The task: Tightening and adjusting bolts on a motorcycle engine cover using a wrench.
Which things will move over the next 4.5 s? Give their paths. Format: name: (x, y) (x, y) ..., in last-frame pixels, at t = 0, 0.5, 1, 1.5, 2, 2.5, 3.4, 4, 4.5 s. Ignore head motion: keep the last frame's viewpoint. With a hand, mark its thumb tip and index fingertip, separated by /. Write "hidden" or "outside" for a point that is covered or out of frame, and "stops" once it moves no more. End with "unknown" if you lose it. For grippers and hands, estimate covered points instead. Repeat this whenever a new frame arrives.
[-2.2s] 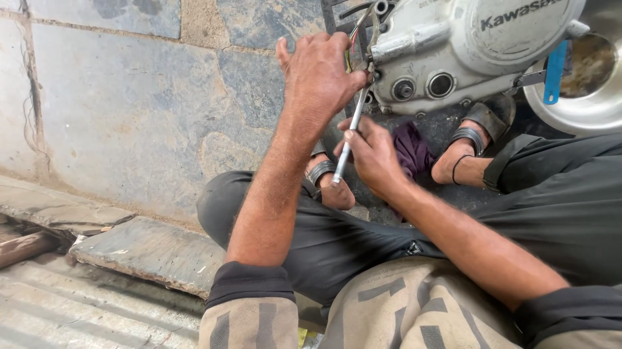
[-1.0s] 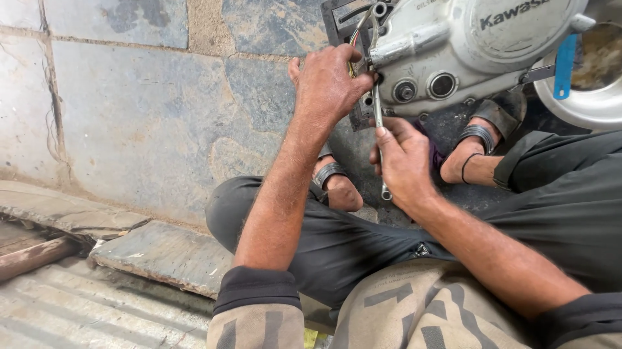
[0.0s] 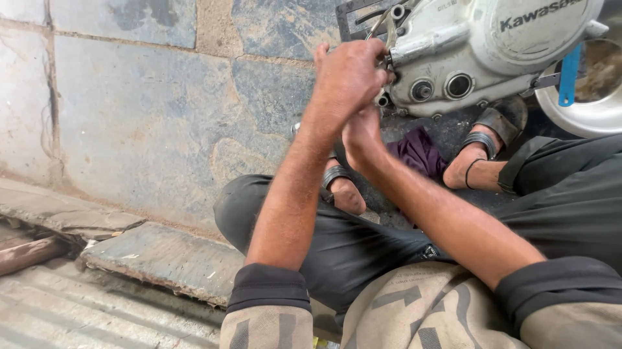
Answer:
silver ring spanner: (299, 126) (368, 124) (357, 123) (350, 103) (368, 81) (387, 156) (417, 117) (415, 98) (416, 95)
left hand: (383, 72)/(384, 55) (374, 58)/(374, 58) (369, 61)/(373, 53) (374, 54)/(374, 44) (376, 57)/(377, 44) (368, 59)/(371, 40) (380, 81)/(351, 20) (379, 90)/(354, 18) (377, 90)/(354, 19)
right hand: (342, 105)/(335, 108) (365, 115)/(361, 119) (359, 111)/(353, 113) (341, 104)/(334, 102) (351, 74)/(335, 74) (379, 153)/(369, 153) (413, 125)/(396, 117) (411, 99)/(397, 96) (412, 98)/(399, 93)

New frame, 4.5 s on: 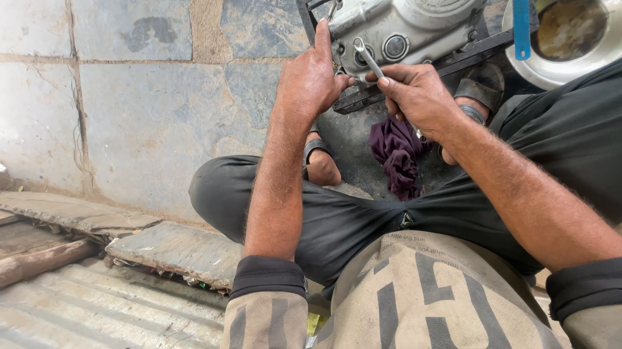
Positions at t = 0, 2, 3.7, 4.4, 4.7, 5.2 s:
silver ring spanner: (382, 80) (271, 87) hidden hidden hidden hidden
T-handle socket wrench: hidden (576, 214) hidden outside (297, 5) (323, 13)
left hand: (351, 82)/(316, 20) (245, 25)/(253, 37) outside (348, 2)/outside (349, 22)/(334, 3) (339, 27)/(338, 28)
right hand: (378, 82)/(367, 80) outside/(619, 205) outside outside (295, 49)/outside (235, 106)/(293, 39)

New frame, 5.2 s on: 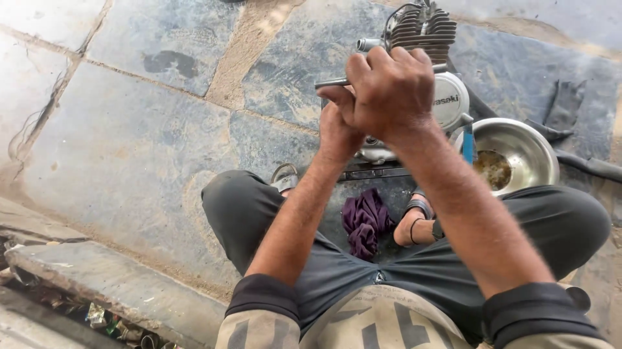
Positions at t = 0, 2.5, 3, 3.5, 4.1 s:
T-handle socket wrench: (374, 80) hidden hidden hidden (335, 70)
left hand: (367, 100)/(366, 100) (348, 187)/(348, 188) (307, 152)/(307, 152) (322, 66)/(322, 69) (336, 72)/(337, 70)

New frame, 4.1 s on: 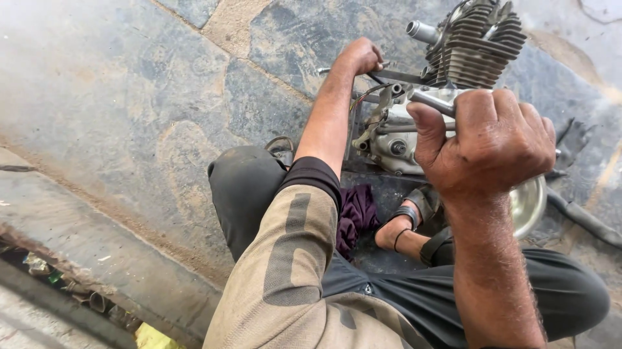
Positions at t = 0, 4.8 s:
silver ring spanner: (348, 70) (328, 96)
left hand: (383, 66)/(384, 63) (462, 58)/(466, 50)
right hand: (418, 115)/(465, 130) (465, 67)/(497, 75)

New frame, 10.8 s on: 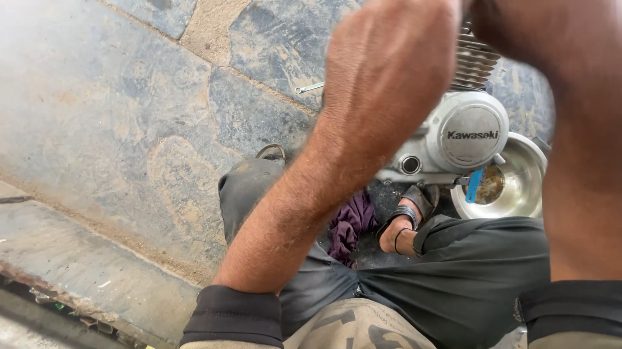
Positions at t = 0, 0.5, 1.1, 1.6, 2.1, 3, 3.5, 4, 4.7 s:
T-handle socket wrench: hidden hidden hidden (468, 59) (470, 58) (501, 67) (487, 80) (473, 61) (555, 130)
left hand: (435, 4)/outside (489, 40)/(492, 30) (468, 32)/(456, 34) (484, 19)/(472, 25) (486, 34)/(462, 26) (485, 64)/outside (479, 63)/(585, 31) (456, 43)/(458, 22) (447, 74)/(485, 9)

